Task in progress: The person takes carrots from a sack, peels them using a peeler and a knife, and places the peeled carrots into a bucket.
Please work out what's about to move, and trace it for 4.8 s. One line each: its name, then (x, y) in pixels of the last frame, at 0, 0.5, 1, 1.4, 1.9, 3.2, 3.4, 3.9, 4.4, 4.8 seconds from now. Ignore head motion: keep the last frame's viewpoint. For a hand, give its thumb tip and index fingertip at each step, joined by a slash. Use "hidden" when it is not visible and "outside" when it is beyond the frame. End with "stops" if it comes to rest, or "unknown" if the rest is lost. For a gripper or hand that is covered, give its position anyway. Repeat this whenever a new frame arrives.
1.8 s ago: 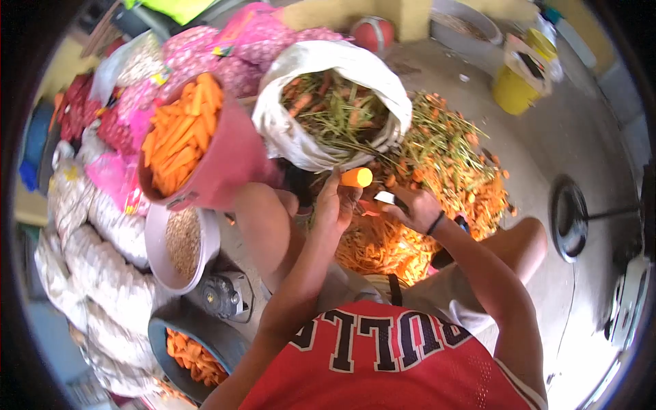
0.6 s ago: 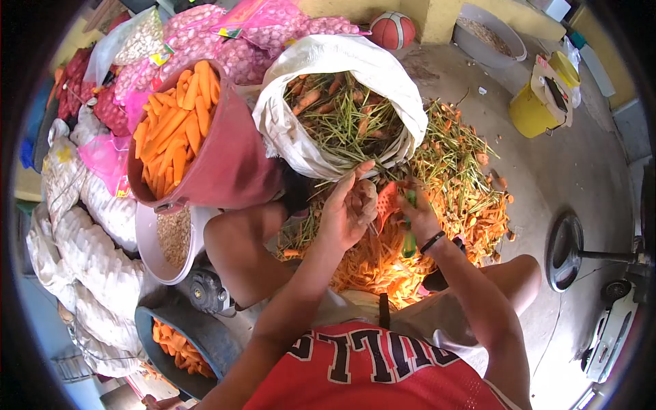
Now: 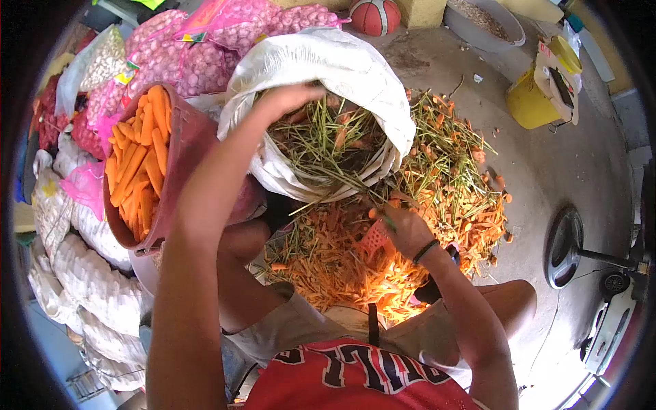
orange Y-shaped peeler: (373, 239) (375, 239) (377, 249) (370, 245) (392, 278) (366, 297) (399, 255) (379, 282) (371, 293) (376, 281)
green-handled knife: (383, 215) (376, 220) (373, 227) (393, 225) (411, 259) (403, 275) (446, 240) (420, 268) (406, 278) (415, 265)
medium-length carrot: hidden hidden (328, 81) (333, 158) (355, 265) (351, 279) (354, 291) (346, 278) (348, 289) (344, 294)
left hand: (329, 90)/(324, 77) (336, 66)/(332, 63) (332, 78)/(330, 80) (330, 153)/(333, 141) (359, 257)/(371, 243) (356, 265)/(368, 251) (358, 274)/(369, 262) (347, 260)/(359, 246) (349, 271)/(362, 260) (349, 273)/(361, 264)
right hand: (385, 222)/(383, 211) (383, 226)/(377, 214) (387, 236)/(381, 223) (389, 234)/(387, 218) (408, 268)/(409, 253) (376, 286)/(396, 259) (410, 254)/(435, 226) (386, 281)/(408, 250) (376, 291)/(397, 265) (384, 281)/(404, 251)

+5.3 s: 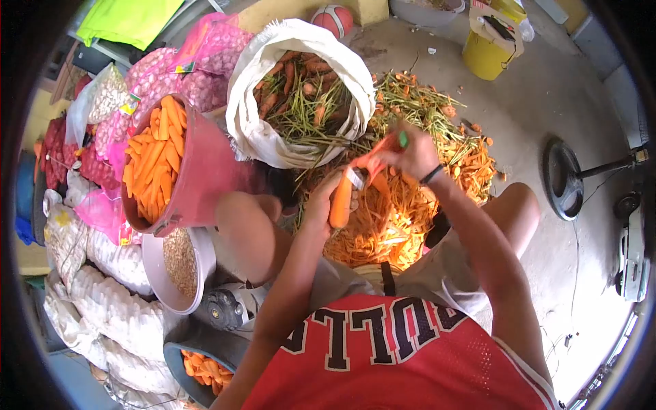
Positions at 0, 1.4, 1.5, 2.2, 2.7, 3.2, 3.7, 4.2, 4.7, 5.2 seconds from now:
orange Y-shaped peeler: (370, 163) (373, 173) (369, 187) (364, 199) (360, 190) (223, 140) (360, 149) (369, 159) (376, 164) (384, 185)
green-handled knife: (402, 138) (398, 148) (387, 161) (367, 171) (379, 167) (378, 155) (379, 129) (363, 144) (368, 150) (386, 154)
medium-length carrot: (341, 200) (337, 192) (338, 189) (352, 177) (359, 160) (168, 142) hidden hidden hidden hidden
long slender carrot: hidden hidden hidden hidden hidden hidden hidden hidden (285, 68) (330, 143)
left hand: (337, 174)/(350, 172) (332, 166)/(343, 166) (329, 163)/(341, 160) (333, 160)/(341, 156) (338, 158)/(338, 150) (174, 147)/(189, 129) (323, 111)/(344, 109) (282, 69)/(279, 61) (288, 68)/(283, 62) (337, 142)/(334, 141)
right hand: (375, 160)/(388, 130) (378, 165)/(392, 143) (372, 178)/(385, 161) (354, 196)/(366, 163) (372, 174)/(378, 166) (389, 181)/(381, 155) (364, 125)/(358, 122) (371, 145)/(363, 138) (379, 154)/(372, 148) (387, 165)/(386, 151)

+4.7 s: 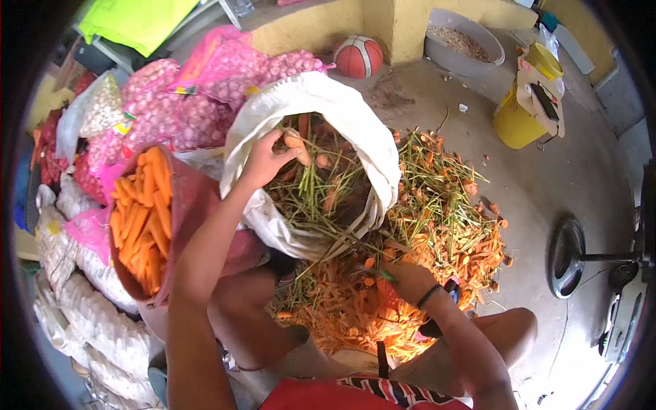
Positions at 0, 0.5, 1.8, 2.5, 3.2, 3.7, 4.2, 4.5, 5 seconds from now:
orange Y-shaped peeler: (386, 291) (391, 337) (375, 333) (365, 342) (357, 365) (382, 321) (394, 309) (407, 296) (371, 347)
green-handled knife: (381, 273) (401, 309) (383, 308) (395, 326) (383, 353) (417, 306) (432, 299) (443, 283) (400, 335)
long slender carrot: (296, 148) (342, 288) (349, 328) (355, 331) (350, 328) (353, 342) (352, 339) stops
left hand: (299, 151)/(294, 137) (350, 295)/(345, 280) (362, 325)/(359, 311) (360, 313)/(369, 295) (356, 307)/(367, 292) (361, 323)/(376, 312) (358, 316)/(376, 307) (363, 318)/(378, 311) (360, 314)/(375, 304)
right hand: (392, 281)/(386, 269) (399, 322)/(402, 304) (381, 322)/(381, 299) (378, 335)/(395, 309) (364, 357)/(383, 335) (389, 316)/(415, 291) (401, 306)/(427, 283) (416, 290)/(447, 273) (372, 346)/(397, 320)

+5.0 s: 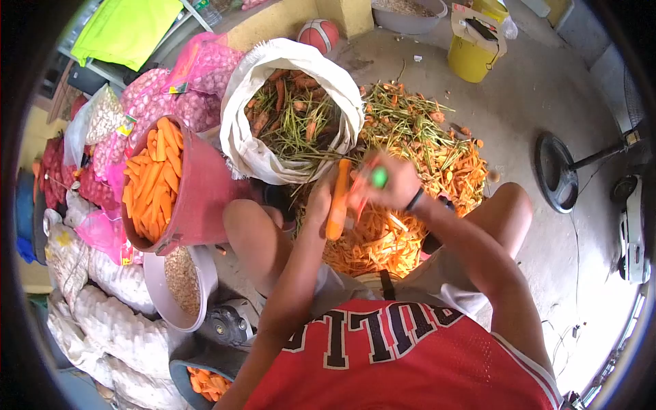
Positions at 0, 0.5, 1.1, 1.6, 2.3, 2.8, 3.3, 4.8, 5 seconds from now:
orange Y-shaped peeler: (356, 197) (362, 186) (374, 156) (359, 217) (375, 205) (348, 197) (199, 176) (363, 155) (367, 165)
green-handled knife: (377, 177) (378, 165) (400, 135) (372, 153) (371, 175) (383, 151) (373, 147) (359, 139) (362, 149)
long slender carrot: (338, 200) (341, 211) (339, 202) (333, 189) (350, 173) (323, 163) (151, 175) hidden hidden
left hand: (339, 169)/(350, 163) (340, 175)/(355, 178) (337, 163)/(350, 167) (318, 163)/(328, 167) (327, 160)/(340, 159) (298, 165)/(307, 165) (147, 191)/(158, 180) (291, 79)/(286, 81) (278, 100)/(273, 100)
right hand: (355, 193)/(369, 164) (360, 179)/(375, 154) (380, 147)/(399, 127) (375, 168)/(379, 153) (359, 195)/(370, 163) (374, 169)/(387, 147) (372, 159)/(374, 135) (366, 143)/(361, 129) (370, 154)/(363, 142)

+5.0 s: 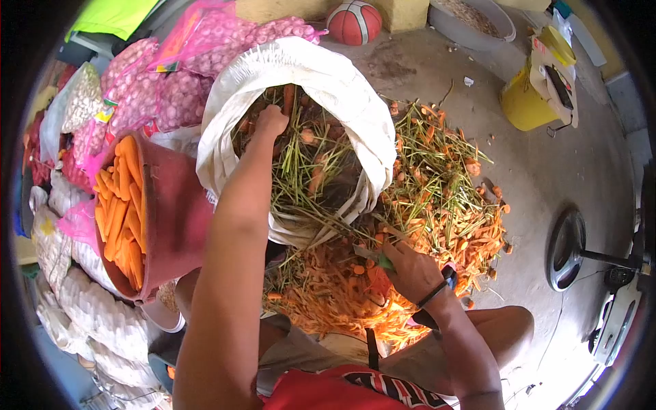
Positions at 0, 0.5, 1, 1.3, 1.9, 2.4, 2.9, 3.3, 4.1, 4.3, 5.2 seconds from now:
orange Y-shaped peeler: (379, 285) (381, 298) (382, 329) (379, 334) (395, 317) (359, 329) (344, 348) (340, 353) (372, 321) (338, 367) (360, 340)
green-handled knife: (379, 258) (383, 275) (393, 306) (389, 316) (397, 293) (369, 308) (372, 335) (368, 341) (411, 308) (361, 359) (398, 327)
thick tapered carrot: hidden (273, 159) (356, 305) (359, 322) (326, 327) (344, 318) (334, 318) (333, 327) (337, 343) (339, 334) (335, 338)
left hand: (283, 116)/(277, 112) (265, 180)/(276, 176) (361, 318)/(360, 299) (365, 335)/(366, 316) (318, 335)/(326, 313) (345, 331)/(344, 316) (333, 311)/(342, 291) (333, 315)/(349, 307) (338, 327)/(356, 320) (335, 321)/(354, 311) (338, 323)/(353, 318)
right hand: (388, 268)/(384, 247) (395, 280)/(387, 264) (396, 317)/(396, 298) (390, 327)/(390, 308) (400, 308)/(404, 294) (367, 317)/(367, 301) (347, 349)/(363, 322) (346, 348)/(366, 327) (377, 319)/(409, 292) (347, 359)/(365, 344) (369, 336)/(396, 315)

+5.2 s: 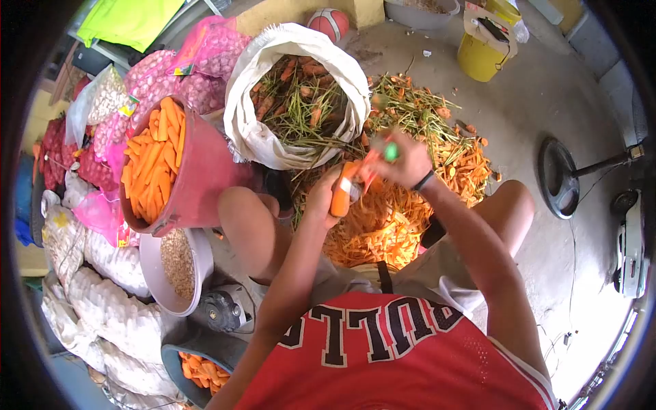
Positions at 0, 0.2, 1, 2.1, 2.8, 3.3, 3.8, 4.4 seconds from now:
orange Y-shaped peeler: (363, 174) (372, 154) (353, 202) (357, 203) (378, 216) (368, 210) (371, 192) (367, 190)
green-handled knife: (388, 151) (395, 132) (369, 179) (365, 174) (370, 192) (357, 193) (360, 176) (355, 175)
thick tapered carrot: (343, 190) (346, 195) (347, 188) (347, 170) (173, 125) hidden hidden hidden
dirty unpeeled carrot: (263, 107) (263, 107) (263, 107) (263, 107) (263, 107) (263, 107) (263, 107) (284, 94)
left hand: (342, 166)/(354, 165) (343, 171)/(357, 171) (345, 162)/(358, 161) (353, 172)/(349, 170) (158, 128)/(170, 111) (273, 93)/(274, 95) (260, 92)/(250, 83) (285, 93)/(278, 99)
right hand: (368, 164)/(383, 140) (376, 147)/(396, 123) (360, 185)/(371, 150) (366, 180)/(364, 169) (375, 203)/(387, 199) (363, 198)/(366, 191) (364, 178)/(368, 173) (360, 175)/(365, 171)

